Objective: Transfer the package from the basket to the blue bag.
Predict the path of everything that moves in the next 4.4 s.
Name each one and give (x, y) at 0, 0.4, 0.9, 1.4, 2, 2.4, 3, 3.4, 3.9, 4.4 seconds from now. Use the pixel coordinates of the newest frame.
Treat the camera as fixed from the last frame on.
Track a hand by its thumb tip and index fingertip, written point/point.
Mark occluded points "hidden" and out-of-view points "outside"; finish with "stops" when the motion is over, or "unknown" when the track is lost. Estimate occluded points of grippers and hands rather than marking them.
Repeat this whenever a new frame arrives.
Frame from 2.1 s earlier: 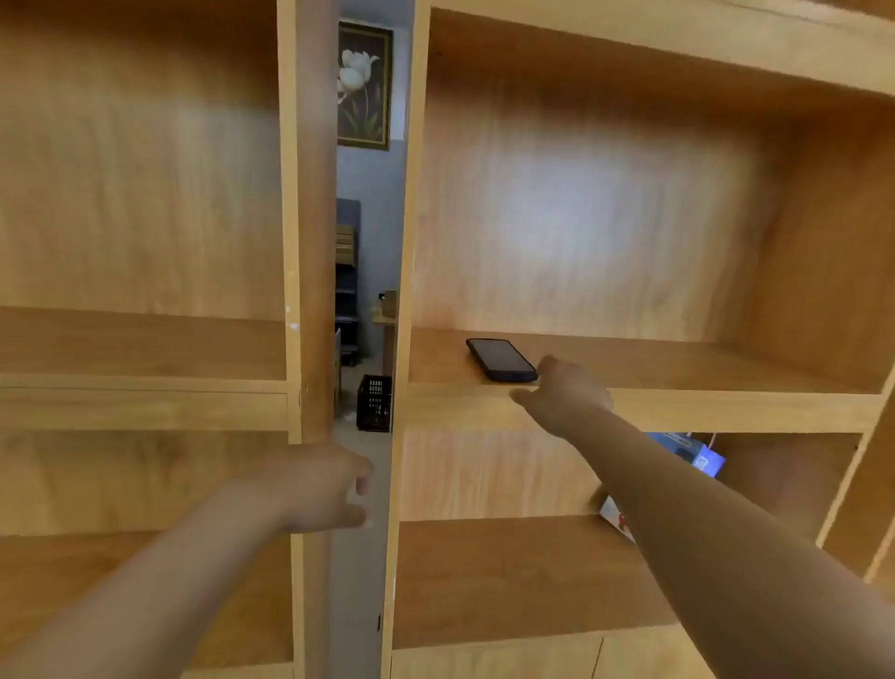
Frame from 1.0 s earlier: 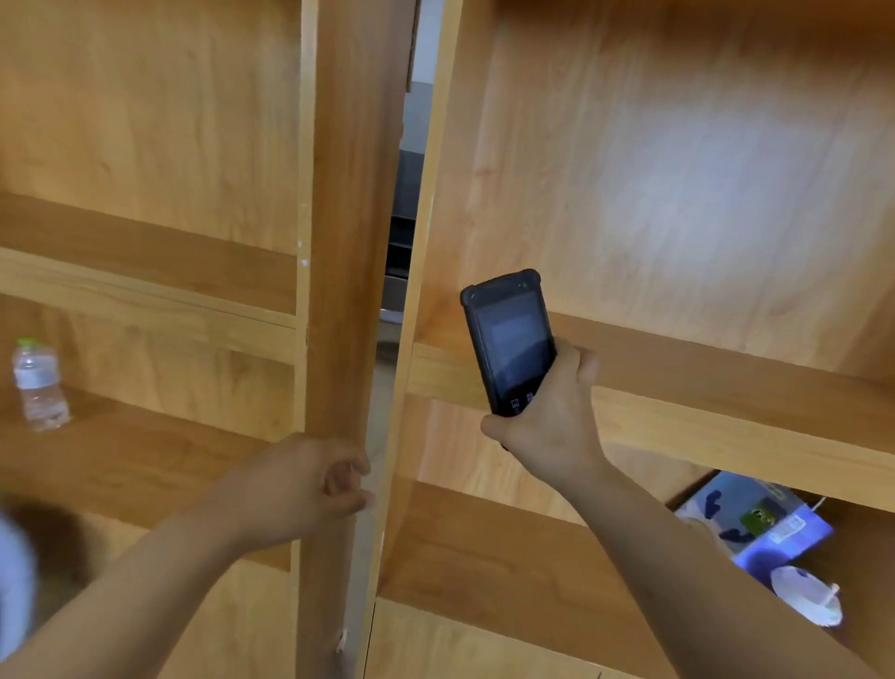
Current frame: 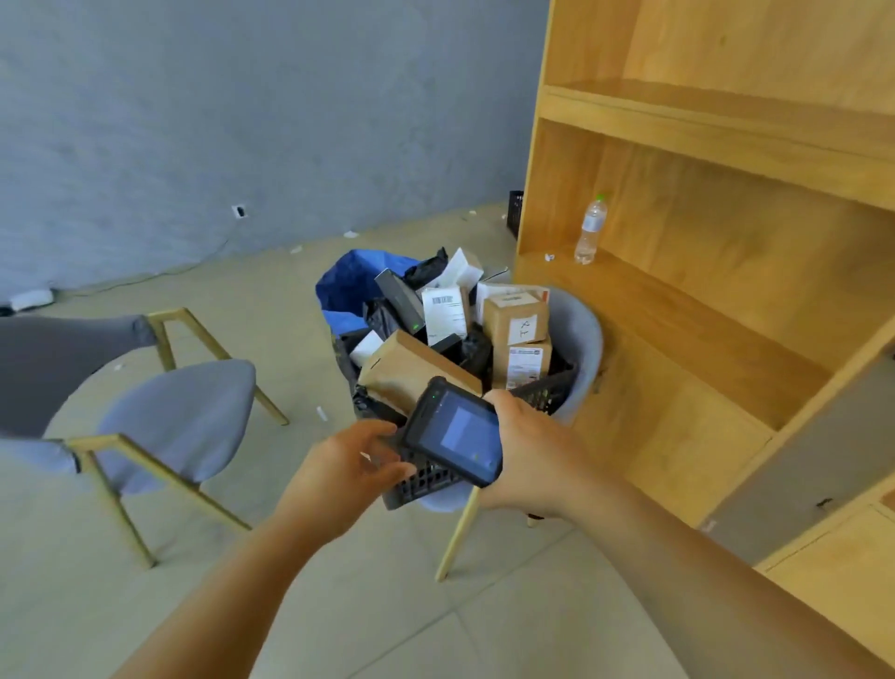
black handheld scanner: (454, 433) (451, 386) (466, 343) (442, 354) (428, 316) (421, 337) (402, 366) (395, 370) (379, 325) (370, 304)
flat brown cardboard box: (413, 372) (413, 372) (422, 392) (437, 408) (435, 335) (411, 406) (419, 429) (419, 438) (419, 353) (412, 324)
left hand: (413, 462)/(404, 428) (349, 433)/(342, 425) (382, 364)/(383, 336) (389, 352)/(403, 334) (345, 263)/(372, 254) (322, 346)/(345, 335) (342, 356)/(356, 346) (338, 358)/(335, 367) (308, 316)/(309, 303) (306, 288)/(301, 278)
right hand: (473, 494)/(486, 418) (456, 429)/(477, 385) (462, 375)/(488, 350) (419, 378)/(466, 369) (408, 348)/(446, 332) (396, 362)/(443, 354) (374, 393)/(425, 382) (370, 398)/(420, 381) (359, 359)/(408, 329) (353, 337)/(404, 304)

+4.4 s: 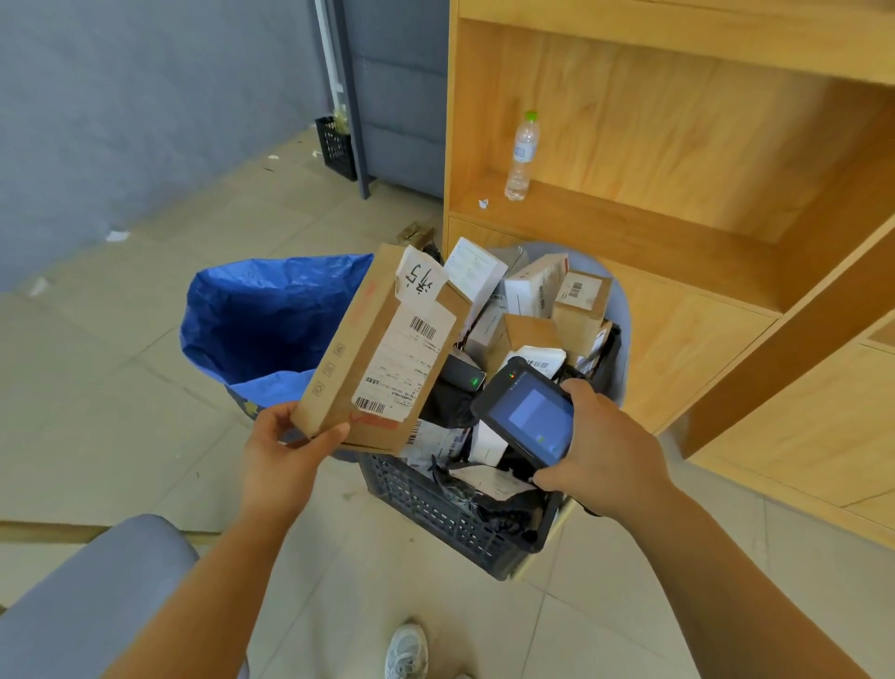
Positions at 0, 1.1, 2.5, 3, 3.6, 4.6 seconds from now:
black handheld scanner: (527, 413) (328, 275) (500, 317) (457, 289) (293, 273) (276, 278)
flat brown cardboard box: (383, 351) (284, 355) (312, 377) stops
small black plastic mailer: (414, 277) (414, 277) (422, 271) (371, 244) (249, 246) (229, 278)
left hand: (342, 423)/(310, 406) (216, 303)/(199, 311) (419, 302)/(414, 277) (365, 259)/(361, 244) (232, 259)/(229, 251) (220, 278)/(212, 273)
right hand: (529, 477)/(557, 383) (316, 307)/(353, 258) (473, 353)/(532, 305) (434, 322)/(480, 283) (276, 304)/(318, 259) (259, 303)/(300, 263)

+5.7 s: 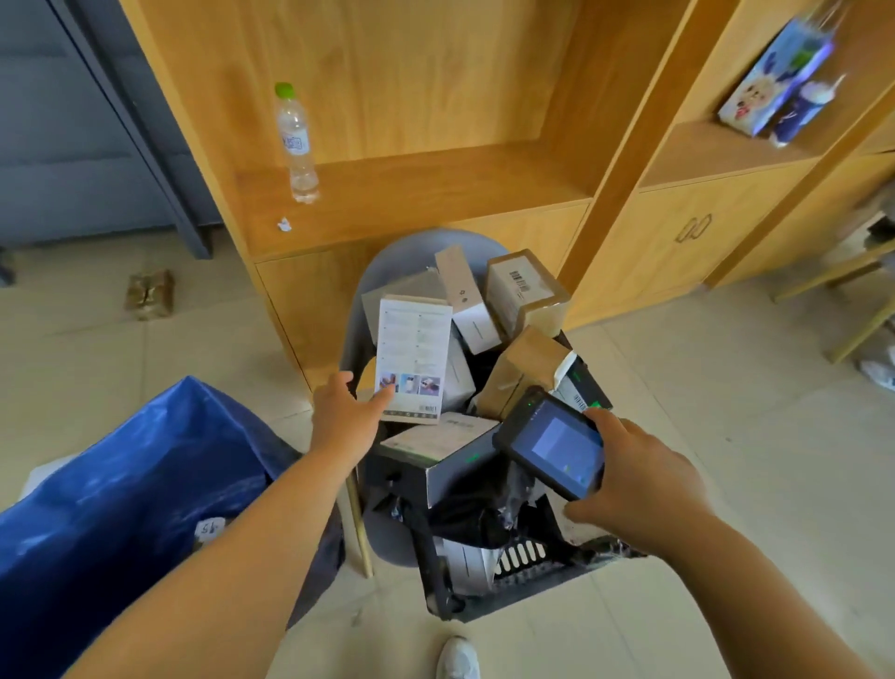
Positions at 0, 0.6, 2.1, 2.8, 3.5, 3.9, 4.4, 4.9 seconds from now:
black handheld scanner: (552, 444) (543, 382) (512, 423) (355, 444) (273, 517) (391, 513) (575, 491) (548, 462)
white box with printed pictures: (413, 358) (417, 359) (394, 435) (98, 484) outside (33, 644) stops
left hand: (391, 383)/(362, 382) (414, 344)/(398, 315) (361, 481)/(352, 442) (190, 514)/(145, 469) (89, 595)/(76, 596) (232, 537)/(228, 541) (388, 441)/(348, 442) (382, 471)/(376, 477)
right hand: (560, 504)/(578, 413) (556, 433)/(569, 346) (524, 487)/(536, 390) (381, 507)/(384, 412) (289, 590)/(306, 476) (393, 589)/(426, 479) (575, 558)/(604, 461) (556, 522)/(572, 439)

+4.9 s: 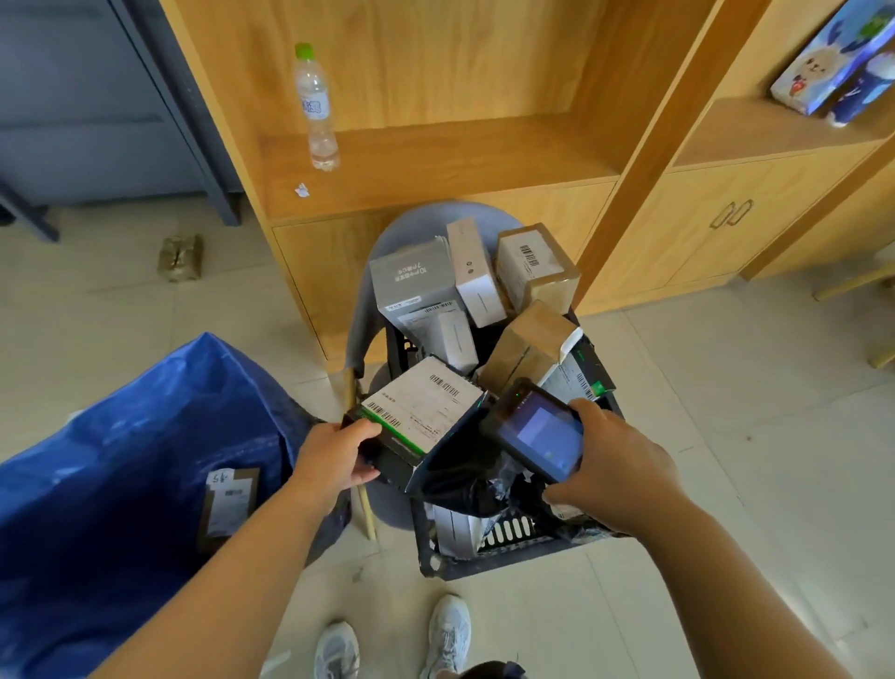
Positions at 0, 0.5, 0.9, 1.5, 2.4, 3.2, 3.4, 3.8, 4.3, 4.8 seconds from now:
black handheld scanner: (537, 431) (439, 410) (381, 415) (336, 443) (362, 462) (624, 496) (611, 491) (576, 475) (502, 472) (474, 474)
black box with green stripe: (417, 419) (286, 395) (212, 400) (151, 439) hidden hidden hidden hidden hidden hidden
large black plastic mailer: (468, 479) (468, 479) (468, 479) (468, 479) (468, 479) (483, 455) (486, 455) (465, 431) (338, 419) (307, 414)
left hand: (376, 428)/(371, 434) (263, 448)/(235, 414) (206, 456)/(167, 424) (152, 481)/(112, 458) (202, 482)/(198, 481) (460, 516)/(465, 446) (448, 502)/(457, 444) (430, 467)/(419, 432) (326, 445)/(315, 424) (306, 445)/(291, 422)
right hand: (538, 489)/(564, 411) (443, 469)/(465, 386) (383, 475)/(407, 397) (341, 502)/(364, 417) (350, 527)/(397, 434) (611, 552)/(659, 485) (605, 546)/(645, 472) (571, 530)/(609, 458) (497, 533)/(529, 456) (472, 538)/(503, 461)

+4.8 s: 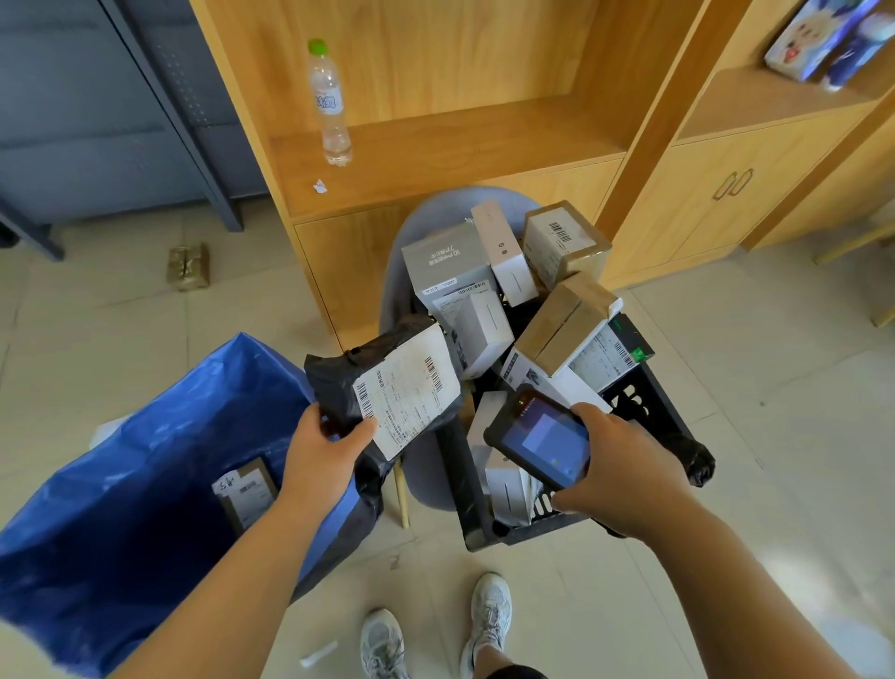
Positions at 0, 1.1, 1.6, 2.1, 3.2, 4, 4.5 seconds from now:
black handheld scanner: (540, 437) (517, 416) (694, 389) (735, 387) (611, 389) (434, 436) (434, 457)
small brown cardboard box: (568, 323) (568, 323) (568, 323) (585, 308) (473, 346) (266, 467) hidden
left hand: (373, 425)/(355, 404) (363, 441)/(356, 437) (561, 340)/(542, 303) (605, 323)/(581, 301) (484, 361)/(442, 334) (253, 475)/(213, 457) (268, 505)/(258, 492)
right hand: (546, 495)/(566, 423) (512, 477)/(543, 397) (691, 438)/(725, 370) (732, 434)/(762, 371) (630, 438)/(629, 361) (446, 498)/(453, 396) (435, 525)/(460, 419)

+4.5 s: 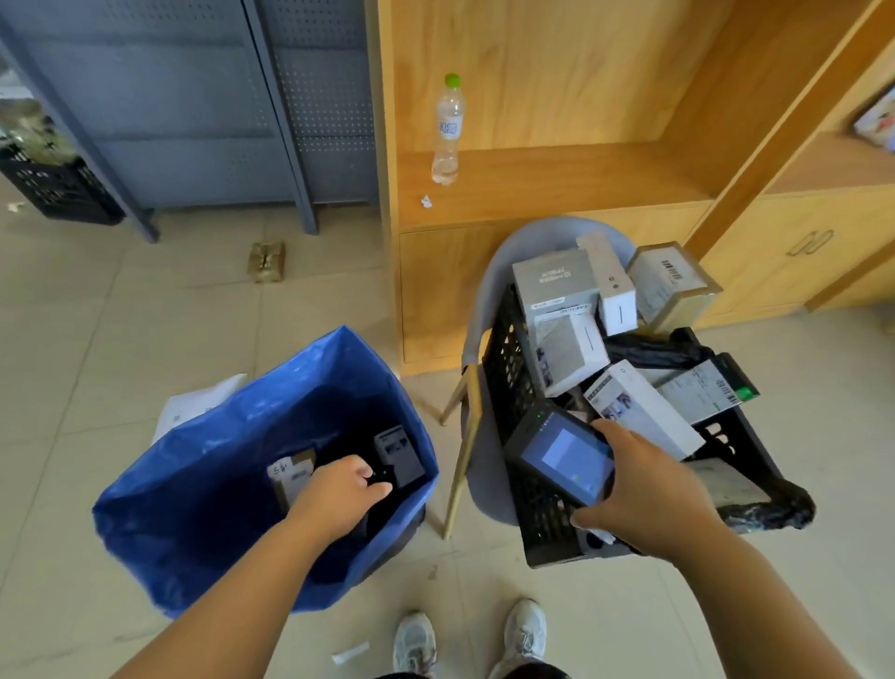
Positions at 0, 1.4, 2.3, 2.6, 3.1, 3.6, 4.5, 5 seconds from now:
black handheld scanner: (564, 454) (780, 475) (662, 434) (609, 454) (572, 460) (533, 455) (720, 455) (821, 448)
white box with red-marked label: hidden (606, 476) (525, 391) (473, 373) (434, 367) (373, 450) (418, 451) hidden
left hand: (387, 481)/(371, 469) (608, 476)/(581, 454) (511, 441)/(501, 422) (466, 433)/(450, 402) (426, 426)/(410, 399) (356, 445)/(349, 457) (559, 411)/(551, 419) (659, 395)/(634, 357)
right hand: (568, 516)/(588, 423) (794, 522)/(801, 456) (667, 489)/(685, 410) (623, 510)/(626, 427) (587, 514)/(589, 430) (546, 509)/(553, 429) (725, 506)/(745, 431) (822, 485)/(843, 431)

